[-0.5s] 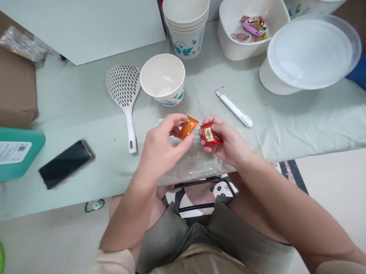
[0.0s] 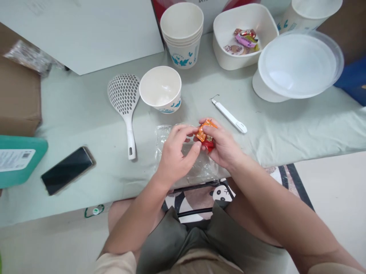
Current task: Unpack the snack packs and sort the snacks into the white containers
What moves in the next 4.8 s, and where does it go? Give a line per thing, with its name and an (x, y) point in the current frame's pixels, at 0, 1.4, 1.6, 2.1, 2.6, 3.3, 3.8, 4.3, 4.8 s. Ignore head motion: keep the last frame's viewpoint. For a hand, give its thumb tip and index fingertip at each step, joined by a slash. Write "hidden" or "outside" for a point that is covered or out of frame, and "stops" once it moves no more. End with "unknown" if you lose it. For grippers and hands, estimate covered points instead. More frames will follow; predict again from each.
red wrapped candy: (209, 144) (230, 37) stops
clear plastic wrap: (194, 161) (194, 161) (194, 161) (194, 161) (174, 152) (205, 150) (221, 157) (182, 136) (182, 137)
left hand: (197, 143)/(199, 133) outside outside (157, 125)/(159, 127) (155, 126)/(155, 126) (146, 133)/(159, 123) (165, 163)/(165, 165) (162, 139)/(178, 128) (163, 136)/(170, 139)
right hand: (199, 126)/(201, 124) (220, 98)/(230, 77) (214, 100)/(222, 80) (181, 129)/(178, 118) (181, 137)/(176, 130) (209, 113)/(214, 120) (231, 118)/(231, 126) (204, 127)/(213, 132) (202, 131)/(213, 135)

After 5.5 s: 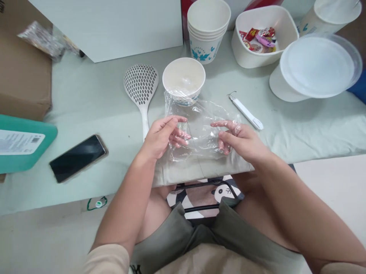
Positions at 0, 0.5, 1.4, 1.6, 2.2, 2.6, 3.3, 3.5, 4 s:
clear plastic wrap: (199, 128) (197, 126) (180, 109) (170, 113) (167, 131) (174, 135) (164, 147) (170, 149) (189, 150)
left hand: (183, 118)/(186, 121) (170, 124)/(169, 127) (109, 123)/(155, 119) (151, 119)/(149, 117) (151, 121)/(132, 105) (164, 127)/(152, 110) (153, 124)/(139, 112) (162, 132)/(153, 117) (169, 135)/(164, 114)
right hand: (215, 133)/(209, 126) (228, 126)/(231, 128) (233, 117)/(234, 122) (234, 117)/(233, 111) (204, 173)/(193, 166) (203, 153)/(198, 135) unknown

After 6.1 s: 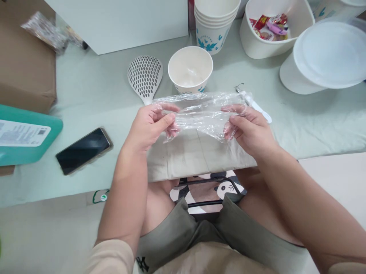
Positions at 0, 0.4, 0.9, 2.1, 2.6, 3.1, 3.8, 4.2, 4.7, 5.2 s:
clear plastic wrap: (200, 114) (201, 122) (189, 125) (217, 150) (211, 125) (210, 133) (209, 125) (206, 135) (199, 122) (207, 123)
left hand: (180, 119)/(177, 113) (165, 104)/(169, 118) (179, 127)/(169, 117) (205, 140)/(210, 134) (211, 142)/(212, 113) (204, 132)/(217, 106) (211, 136)/(212, 104) (213, 142)/(219, 133) (203, 118)/(203, 114) (209, 123)/(201, 131)
right hand: (224, 117)/(221, 111) (241, 110)/(239, 122) (231, 114)/(227, 105) (223, 148)/(206, 164) (222, 124)/(208, 110) (212, 142)/(212, 155) (210, 143)/(210, 149) (205, 139)/(205, 150) (205, 132)/(207, 114) (201, 122)/(204, 125)

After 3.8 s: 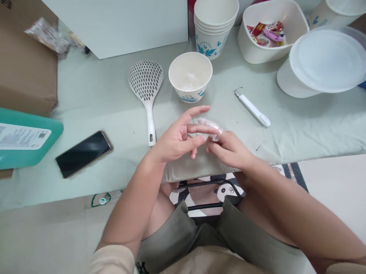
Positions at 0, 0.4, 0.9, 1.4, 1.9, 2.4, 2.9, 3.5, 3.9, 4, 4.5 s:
clear plastic wrap: (209, 128) (206, 137) (199, 125) (207, 126) (210, 125) (201, 124) (179, 108) (191, 85) (191, 85) (191, 85) hidden
white slotted scoop: (147, 90) (147, 90) (147, 90) (147, 90) (147, 90) (147, 90) (147, 90) (147, 90) (144, 91) (140, 91) (92, 78)
left hand: (211, 140)/(212, 108) (213, 145)/(219, 136) (204, 122)/(203, 117) (210, 126)/(201, 134) (213, 131)/(217, 120) (207, 125)/(204, 116) (191, 101)/(186, 102) (160, 113)/(166, 112) (146, 135)/(147, 125) (144, 135)/(141, 127) (121, 130)/(114, 124)
right hand: (210, 146)/(210, 152) (206, 143)/(206, 153) (205, 135)/(207, 118) (202, 126)/(204, 128) (210, 120)/(210, 124) (203, 127)/(199, 123) (209, 122)/(202, 123) (204, 126)/(206, 135) (182, 138)/(174, 138) (177, 141)/(169, 141) (141, 150)/(141, 150)

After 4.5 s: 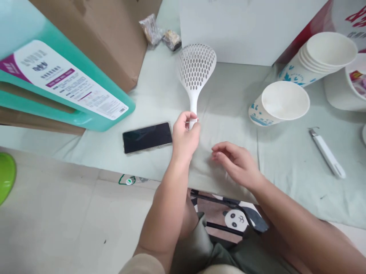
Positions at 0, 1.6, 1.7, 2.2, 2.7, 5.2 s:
white slotted scoop: (196, 75) (157, 27) (157, 32) (158, 48) (165, 40) (220, 95)
left hand: (197, 126)/(197, 120) (154, 98)/(165, 85) (155, 97)/(165, 86) (153, 99)/(164, 86) (155, 98)/(166, 87) (159, 100)/(164, 107)
right hand: (214, 152)/(210, 152) (170, 66)/(168, 68) (173, 68)/(172, 66) (179, 88)/(179, 87) (178, 70)/(170, 67) (208, 142)/(206, 138)

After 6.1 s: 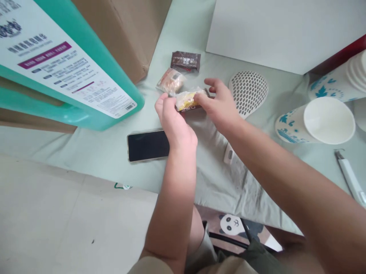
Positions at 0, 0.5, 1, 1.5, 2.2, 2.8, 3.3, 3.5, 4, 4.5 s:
white utility knife: (351, 179) (351, 179) (351, 179) (338, 165) (333, 183) (332, 179) (309, 179) (305, 180) (299, 182) (294, 183)
yellow snack pack: (189, 101) (320, 148) outside (338, 150) (351, 158) (343, 157) (337, 148) (342, 149) (329, 142) (317, 131)
left hand: (170, 98)/(167, 93) (320, 125)/(308, 123) outside/(332, 155) (354, 176)/(291, 113) (362, 168)/(315, 127) (355, 164)/(312, 120) (348, 153)/(312, 114) (351, 150)/(327, 118) (358, 142)/(302, 103) (347, 124)/(292, 93)
right hand: (197, 96)/(199, 82) (287, 167)/(292, 157) (356, 176)/(348, 169) (341, 171)/(341, 161) (354, 186)/(322, 163) (351, 183)/(330, 151) (316, 178)/(306, 151) (313, 178)/(303, 151) (302, 184)/(298, 157) (295, 189)/(293, 165)

